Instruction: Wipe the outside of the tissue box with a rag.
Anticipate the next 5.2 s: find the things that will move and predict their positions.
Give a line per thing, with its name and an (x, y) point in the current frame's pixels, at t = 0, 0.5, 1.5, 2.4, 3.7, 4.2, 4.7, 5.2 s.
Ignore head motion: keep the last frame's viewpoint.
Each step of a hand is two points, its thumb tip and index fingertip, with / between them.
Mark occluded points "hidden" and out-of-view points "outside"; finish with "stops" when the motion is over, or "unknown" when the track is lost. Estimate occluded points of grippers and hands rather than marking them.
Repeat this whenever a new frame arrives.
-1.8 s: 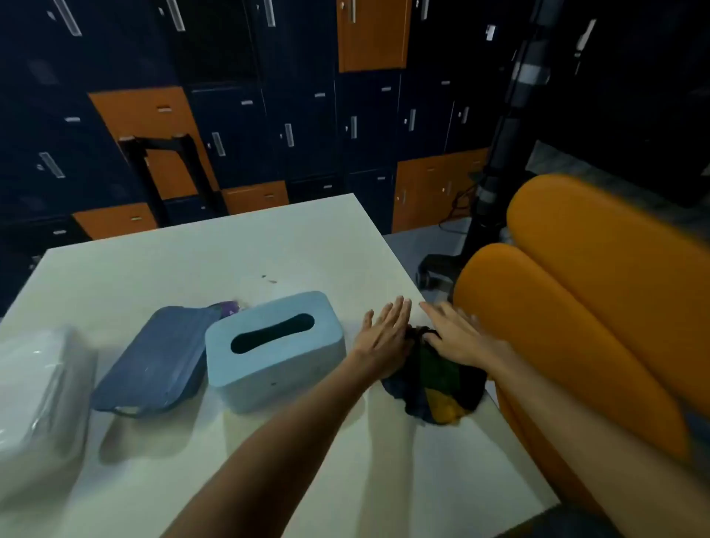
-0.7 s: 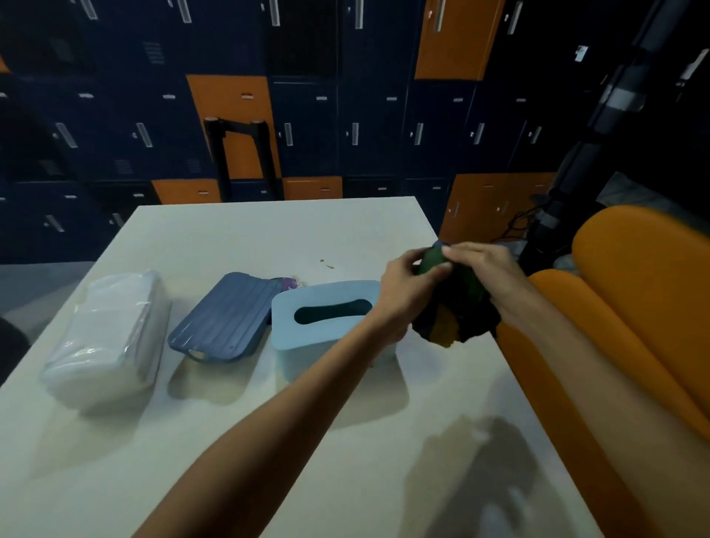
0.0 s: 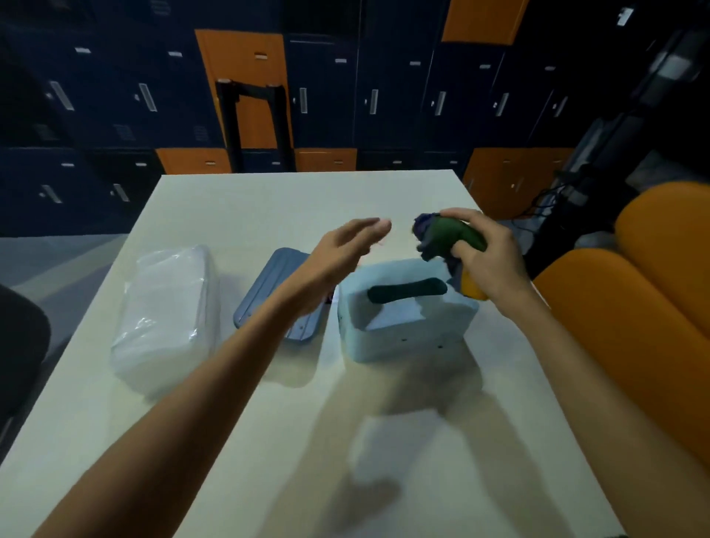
dark multicolored rag: (449, 244) (457, 274) (382, 272) (371, 260) (373, 305) (394, 329) (416, 308) (425, 299)
light blue tissue box: (405, 310) (406, 305) (406, 303) (405, 292) (409, 295) (406, 296) (395, 297) (395, 293)
left hand: (386, 222)/(382, 217) (386, 336)/(358, 260) (387, 337)/(358, 265) (386, 327)/(366, 266) stops
right hand: (459, 246)/(442, 212) (440, 269)/(451, 270) (380, 264)/(373, 259) (374, 255)/(370, 255) (381, 307)/(372, 293) (398, 318)/(386, 300) (432, 304)/(419, 288) (440, 295)/(431, 277)

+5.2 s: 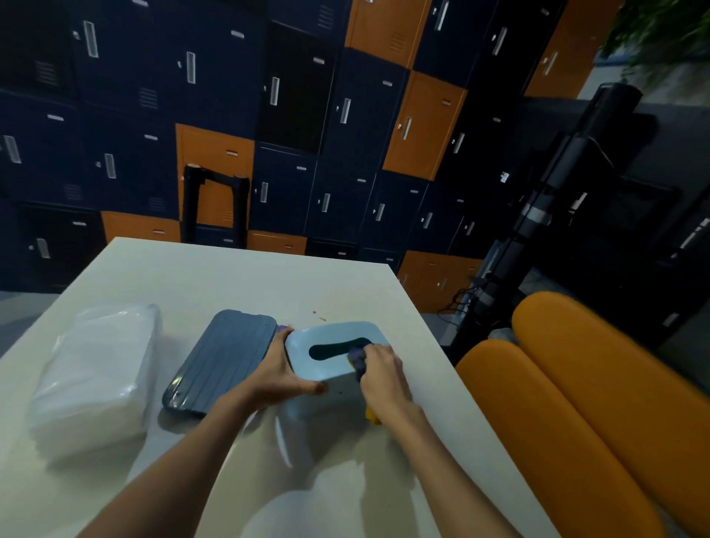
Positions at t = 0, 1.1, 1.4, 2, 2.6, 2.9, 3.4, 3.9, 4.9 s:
dark multicolored rag: (361, 366) (368, 342) (302, 345) (346, 347) (397, 392) (368, 410) (341, 418) (360, 409) (376, 393)
light blue tissue box: (335, 359) (334, 363) (340, 359) (325, 370) (343, 368) stops
left hand: (326, 390)/(308, 335) (325, 392)/(302, 337) (322, 390)/(304, 338) (330, 394)/(301, 331) (354, 369)/(334, 321) stops
right hand: (373, 363)/(366, 347) (375, 340)/(367, 334) (303, 344)/(289, 331) (354, 337)/(340, 317) (406, 372)/(408, 368) (383, 399)/(393, 387) (359, 401)/(375, 392) (369, 396)/(389, 382) (372, 397)/(399, 365)

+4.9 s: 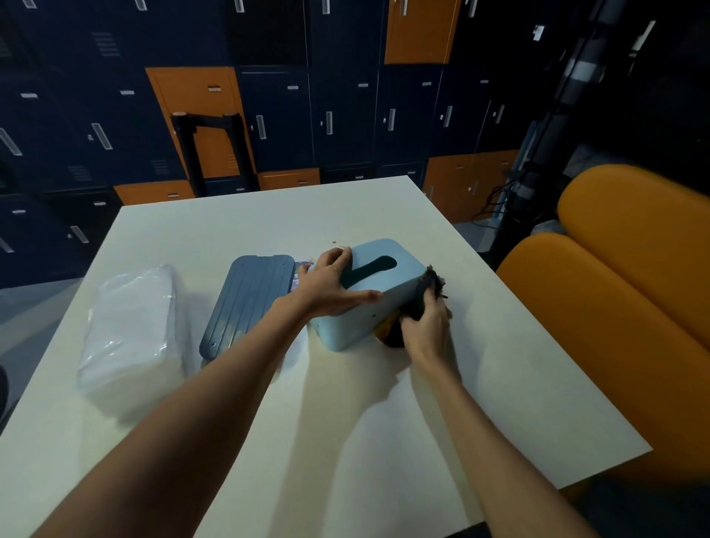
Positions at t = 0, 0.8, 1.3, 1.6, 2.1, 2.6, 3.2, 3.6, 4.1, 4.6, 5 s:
dark multicolored rag: (410, 311) (390, 316) (419, 305) (368, 331) (370, 336) (409, 318) (416, 313) (358, 342) (365, 338) (336, 381) (330, 288)
light blue tissue box: (369, 291) (368, 289) (368, 289) (373, 284) (373, 285) (369, 289) (368, 290) (371, 286) (371, 284) (371, 290) (337, 308)
left hand: (379, 290)/(350, 244) (376, 289)/(352, 244) (378, 289)/(353, 244) (376, 290)/(354, 246) (368, 280)/(354, 248) (365, 281)/(353, 248) (365, 281)/(353, 249) (363, 281)/(352, 246) (364, 279)/(352, 246) (364, 271)/(350, 241) (341, 263)/(338, 242)
right hand: (407, 316)/(431, 279) (377, 322)/(396, 293) (402, 292)/(427, 270) (353, 315)/(391, 297) (365, 319)/(384, 296) (397, 292)/(424, 278) (414, 287)/(431, 272) (365, 330)/(392, 300) (366, 304)/(397, 294) (353, 349)/(357, 317) (340, 242)/(326, 235)

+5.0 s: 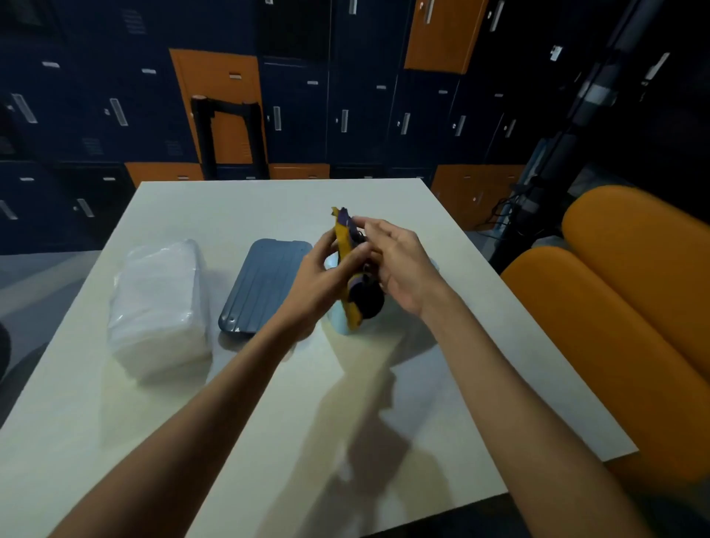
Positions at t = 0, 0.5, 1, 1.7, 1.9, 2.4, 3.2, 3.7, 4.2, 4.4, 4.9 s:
dark multicolored rag: (355, 272) (295, 297) (307, 319) (351, 320) (332, 299) (330, 306) (325, 296) (312, 298) (340, 285) (353, 315) (346, 305)
light blue tissue box: (361, 291) (387, 281) (387, 285) (407, 297) (407, 296) (406, 298) (399, 298) (407, 297) (412, 291) stops
left hand: (370, 249)/(366, 230) (280, 275)/(291, 277) (296, 288)/(317, 295) (372, 291)/(339, 282) (345, 267)/(348, 272) (341, 277)/(343, 279) (304, 287)/(334, 292) (289, 291)/(325, 296) (356, 278)/(373, 287) (378, 304)/(365, 297) (366, 289)/(368, 288)
right hand: (369, 230)/(354, 223) (366, 273)/(364, 260) (372, 256)/(365, 241) (382, 252)/(381, 239) (385, 251)/(383, 242) (384, 251)/(382, 243) (374, 260)/(366, 250) (380, 254)/(376, 256) (374, 254)/(367, 248) stops

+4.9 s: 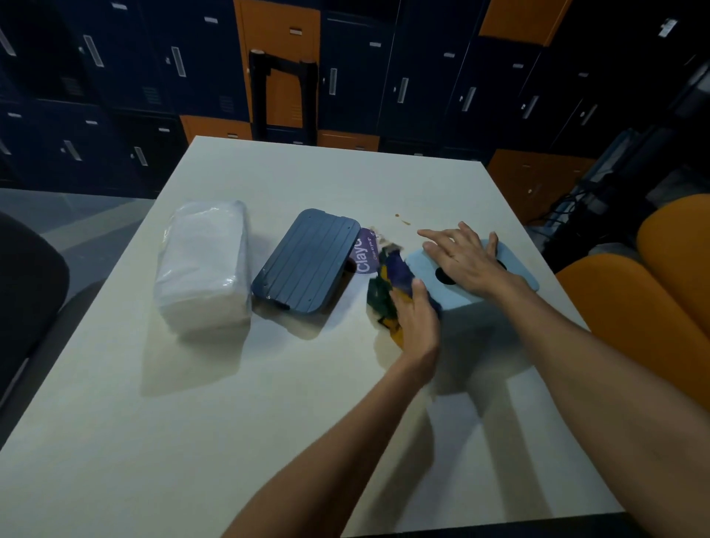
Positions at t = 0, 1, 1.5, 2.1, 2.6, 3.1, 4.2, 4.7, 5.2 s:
dark multicolored rag: (390, 292) (380, 274) (383, 276) (385, 278) (406, 283) (407, 283) (382, 284) (385, 285) (402, 294)
light blue tissue box: (468, 291) (465, 288) (465, 290) (465, 293) (469, 290) (471, 291) (458, 302) stops
left hand: (416, 278)/(415, 277) (408, 255)/(414, 263) (398, 263)/(407, 271) (374, 265)/(363, 265) (414, 285)/(397, 262) (418, 288)/(402, 261) (379, 264)/(382, 262) (400, 241)/(410, 255) (398, 254)/(419, 278)
right hand: (430, 244)/(421, 231) (429, 244)/(420, 232) (430, 245)/(421, 233) (431, 245)/(421, 234) (431, 244)/(422, 233) (431, 245)/(422, 233) (454, 239)/(474, 227) (432, 243)/(435, 226) (432, 245)/(433, 226)

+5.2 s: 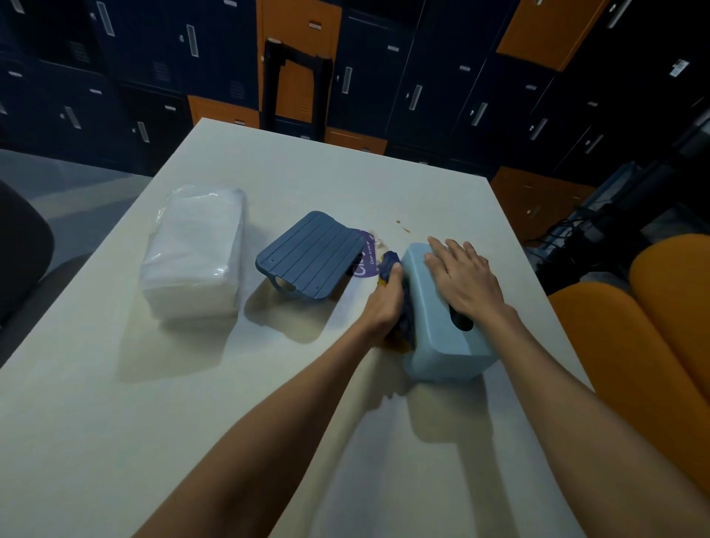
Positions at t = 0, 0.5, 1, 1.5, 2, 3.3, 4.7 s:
dark multicolored rag: (396, 302) (386, 305) (394, 327) (399, 309) (400, 291) (395, 314) (400, 336)
left hand: (396, 261)/(416, 288) (406, 277)/(419, 298) (386, 286)/(401, 329) (411, 291)/(428, 323) (434, 267)/(429, 275) (410, 289)/(431, 308) (426, 301)/(428, 306)

